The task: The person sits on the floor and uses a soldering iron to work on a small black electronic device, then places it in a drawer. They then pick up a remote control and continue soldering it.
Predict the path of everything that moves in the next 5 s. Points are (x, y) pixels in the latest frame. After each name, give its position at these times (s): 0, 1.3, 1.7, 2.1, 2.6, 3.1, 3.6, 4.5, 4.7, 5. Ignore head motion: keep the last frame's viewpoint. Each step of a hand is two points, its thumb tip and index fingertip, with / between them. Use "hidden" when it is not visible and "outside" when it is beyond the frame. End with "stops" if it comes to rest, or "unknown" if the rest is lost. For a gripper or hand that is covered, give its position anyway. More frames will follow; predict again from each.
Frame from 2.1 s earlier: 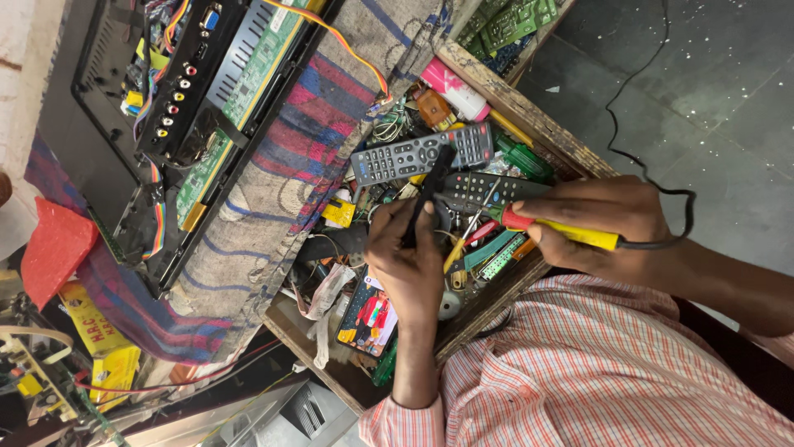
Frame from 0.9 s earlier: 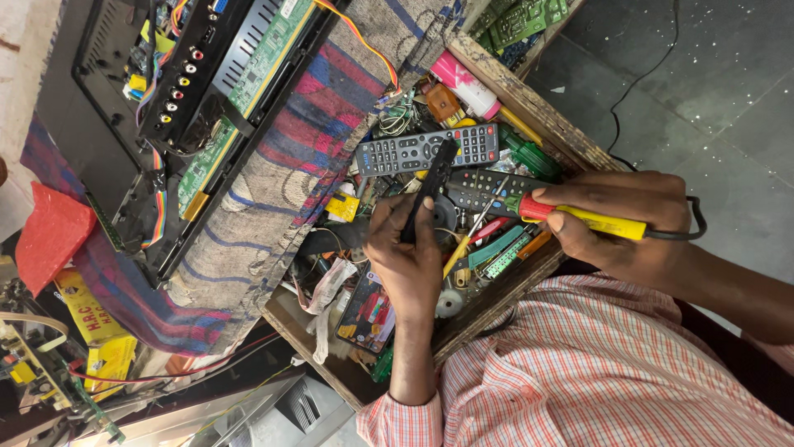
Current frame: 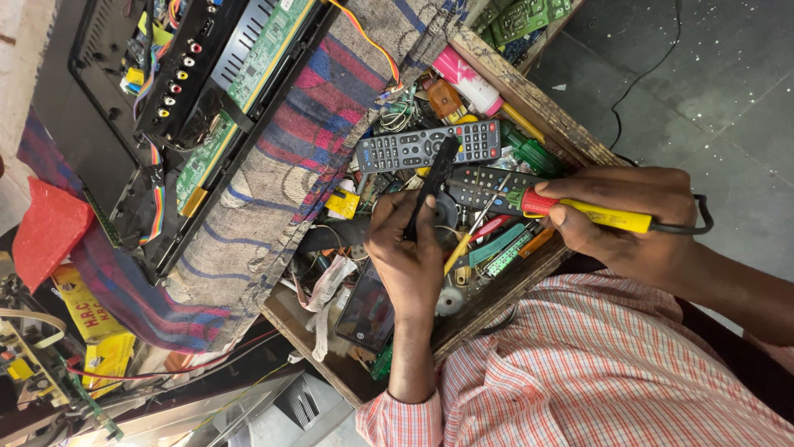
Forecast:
yellow and red soldering iron: (562, 209) (557, 213) (555, 212) (555, 213) (552, 213) (545, 223) (552, 223) stops
right hand: (555, 211)/(546, 182) (548, 220)/(536, 188) (548, 220)/(537, 188) (548, 221)/(535, 189) (546, 226)/(529, 194) (539, 231)/(521, 203) (549, 226)/(533, 201) stops

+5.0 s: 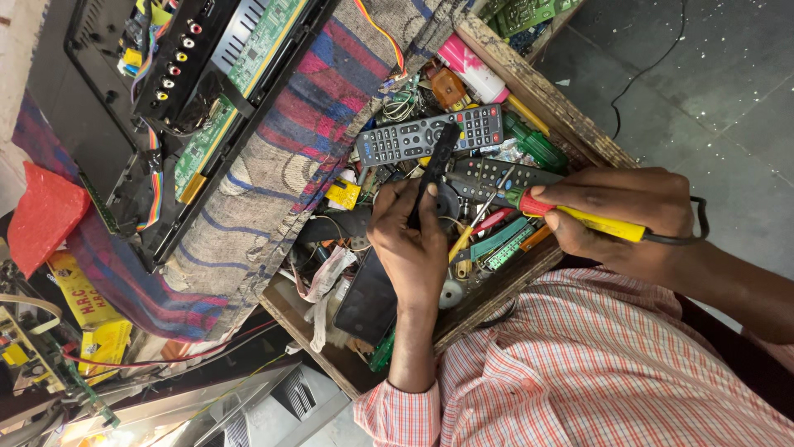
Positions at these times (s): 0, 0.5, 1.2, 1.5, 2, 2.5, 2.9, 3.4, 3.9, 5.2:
right hand: (549, 219)/(540, 190) (551, 215)/(540, 188) (549, 214)/(538, 184) (546, 218)/(535, 186) (543, 224)/(524, 194) (557, 209)/(546, 180) (555, 214)/(543, 183) (555, 214)/(541, 180) (553, 212)/(540, 180) (551, 219)/(534, 186)

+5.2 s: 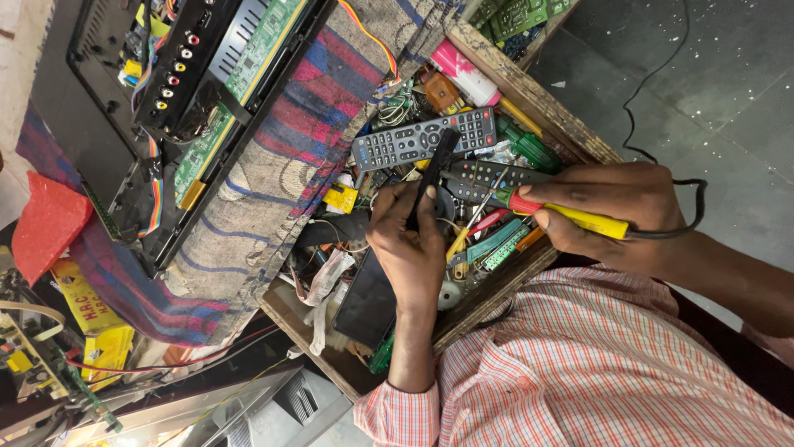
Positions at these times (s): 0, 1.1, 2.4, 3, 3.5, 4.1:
yellow and red soldering iron: (546, 210) (565, 210) (556, 208) stops
right hand: (543, 222)/(525, 190) (557, 215)/(547, 185) (550, 216)/(538, 187) (549, 210)/(540, 182) stops

